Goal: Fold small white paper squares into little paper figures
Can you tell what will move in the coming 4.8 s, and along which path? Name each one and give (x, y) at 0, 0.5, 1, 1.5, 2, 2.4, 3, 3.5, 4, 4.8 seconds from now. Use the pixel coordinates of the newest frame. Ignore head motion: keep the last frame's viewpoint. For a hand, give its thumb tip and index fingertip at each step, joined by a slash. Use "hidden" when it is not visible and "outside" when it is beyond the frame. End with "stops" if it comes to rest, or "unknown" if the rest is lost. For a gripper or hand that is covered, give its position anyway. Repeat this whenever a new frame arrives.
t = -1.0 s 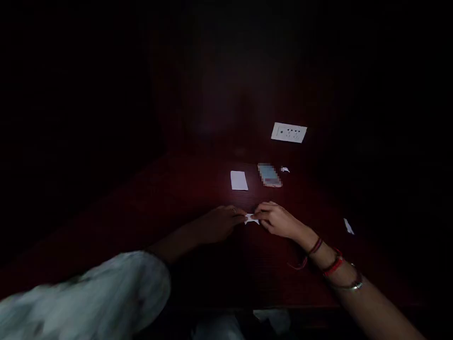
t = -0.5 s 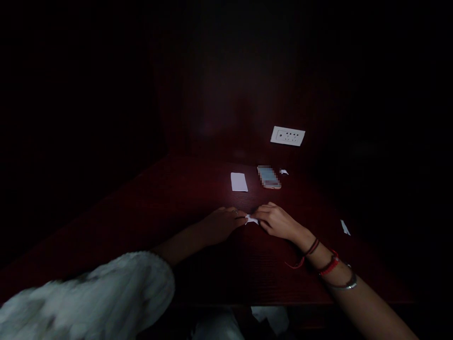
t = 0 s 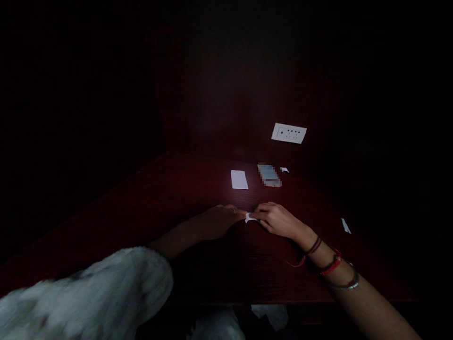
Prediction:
small folded white paper figure: (250, 218) (250, 218) (251, 216) (252, 219) (260, 211) (258, 212) (256, 208) (292, 180) (284, 171) (285, 173)
left hand: (235, 223)/(251, 218) (235, 223)/(251, 219) (234, 213)/(246, 209) (230, 207)/(239, 210) (224, 202)/(232, 203) (226, 203)/(233, 205) (231, 202)/(238, 202) (274, 194)/(282, 196) (263, 184)/(266, 176) (261, 186)/(262, 180)
right hand: (260, 221)/(250, 218) (261, 219)/(250, 219) (263, 212)/(255, 207) (257, 221)/(253, 203) (265, 217)/(258, 194) (263, 218)/(260, 210) (261, 214)/(260, 207) (297, 183)/(295, 179) (288, 174)/(287, 172) (289, 176)/(287, 172)

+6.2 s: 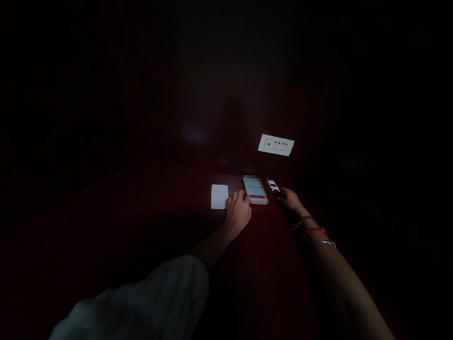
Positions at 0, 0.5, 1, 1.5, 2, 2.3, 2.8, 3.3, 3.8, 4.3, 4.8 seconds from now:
white paper sheet: (219, 196) (219, 196) (219, 196) (218, 198) (219, 199) (218, 199) (219, 199) (218, 202) (220, 204) (233, 236) (243, 237)
left hand: (249, 207)/(250, 200) (212, 219)/(217, 208) (193, 216)/(196, 207) (193, 216)/(197, 208) (194, 216)/(198, 209) (194, 216)/(198, 209) (194, 216)/(199, 210) (194, 216)/(199, 210) (193, 207)/(195, 193) (220, 218)/(220, 199) (224, 240)/(231, 237)
right hand: (279, 199)/(279, 190) (261, 217)/(260, 208) (223, 210)/(221, 203) (223, 208)/(221, 207) (224, 208)/(223, 206) (228, 205)/(225, 204) (229, 206)/(227, 207) (224, 207)/(225, 207) (240, 208)/(236, 206) (256, 224)/(253, 212) (264, 236)/(261, 227)

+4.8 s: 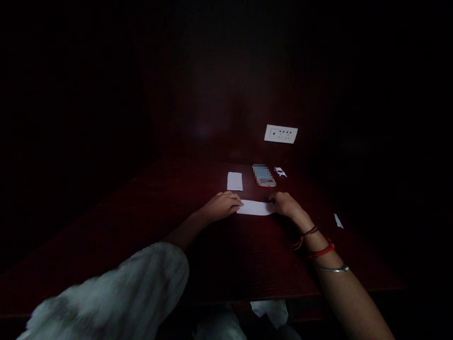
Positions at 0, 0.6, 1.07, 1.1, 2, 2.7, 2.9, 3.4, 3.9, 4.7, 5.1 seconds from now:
white paper sheet: (254, 208) (253, 215) (254, 216) (254, 216) (253, 217) (252, 223) (251, 225) (252, 226) (251, 222) (250, 225) (250, 226)
left hand: (240, 209)/(245, 207) (239, 207)/(238, 204) (239, 206)/(237, 202) (238, 206)/(237, 202) (236, 204)/(235, 200) (234, 206)/(236, 205) (233, 206)/(235, 207) (231, 208)/(237, 209) (236, 207)/(241, 206) (232, 208)/(234, 199) (231, 206)/(233, 197)
right hand: (271, 207)/(269, 201) (253, 219)/(253, 206) (253, 218)/(252, 201) (253, 218)/(252, 201) (251, 209)/(246, 201) (251, 215)/(243, 211) (250, 219)/(242, 215) (251, 220)/(244, 217) (249, 216)/(242, 214) (248, 219)/(242, 217) (248, 220)/(243, 218)

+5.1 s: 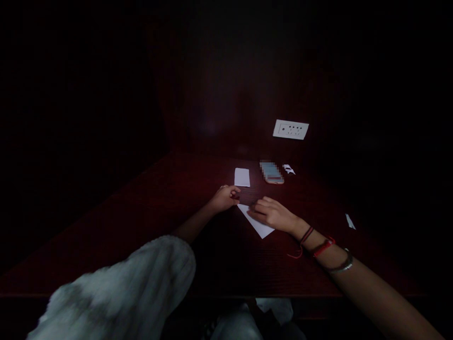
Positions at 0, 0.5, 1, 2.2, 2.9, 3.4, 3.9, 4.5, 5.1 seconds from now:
left hand: (238, 202)/(240, 193) (241, 202)/(240, 194) (240, 203)/(241, 194) (240, 204)/(241, 195) (238, 205)/(241, 194) (239, 206)/(241, 195) (237, 205)/(240, 195) (243, 210)/(241, 206) (251, 203)/(253, 204)
right hand: (256, 217)/(250, 215) (255, 216)/(250, 214) (256, 216)/(248, 214) (257, 218)/(248, 217) (246, 213)/(243, 209) (252, 212)/(256, 216) (262, 215)/(265, 218) (257, 212)/(256, 207) (258, 204)/(255, 205)

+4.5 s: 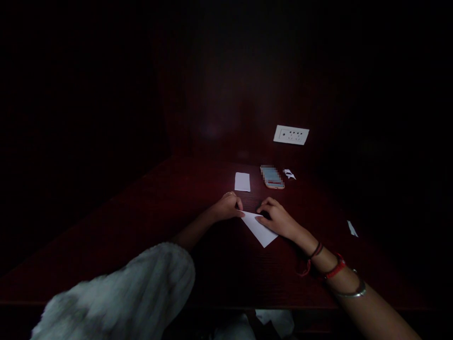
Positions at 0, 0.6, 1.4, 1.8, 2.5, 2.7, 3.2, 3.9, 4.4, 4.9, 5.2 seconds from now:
white paper sheet: (261, 229) (268, 231) (265, 220) (273, 224) (261, 213) (268, 219) (269, 220) (251, 219) stops
left hand: (244, 216)/(242, 211) (253, 209)/(254, 210) (242, 200)/(243, 202) (251, 204)/(252, 205) (241, 197)/(242, 199) (246, 200)/(247, 201) (246, 196)/(247, 197) (247, 214)/(254, 209) (246, 214)/(253, 208) (246, 217)/(259, 210) (246, 216)/(260, 212)
right hand: (259, 219)/(257, 213) (259, 210)/(256, 211) (275, 209)/(273, 211) (265, 207)/(262, 205) (280, 202)/(280, 205) (270, 207)/(265, 203) (270, 204)/(269, 204) (265, 214)/(260, 213) (265, 216)/(259, 216) stops

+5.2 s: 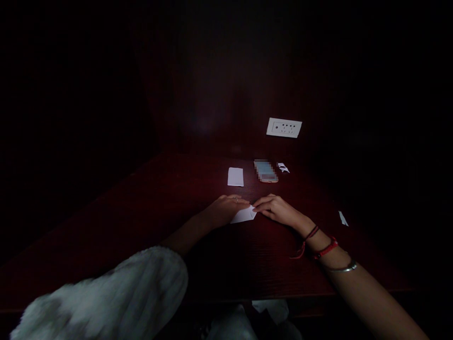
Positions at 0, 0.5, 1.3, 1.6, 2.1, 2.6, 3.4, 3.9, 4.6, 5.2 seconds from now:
white paper sheet: (245, 214) (244, 215) (246, 213) (247, 212) (247, 213) (247, 212) (247, 212) (247, 213) (248, 212) (244, 224)
right hand: (261, 213)/(253, 213) (262, 213)/(252, 214) (263, 210)/(251, 211) (261, 206)/(249, 205) (256, 207)/(251, 206) (255, 210)/(252, 207) (255, 211)/(253, 210) (255, 210)/(249, 206) (261, 205)/(258, 206) (255, 209)/(255, 209)

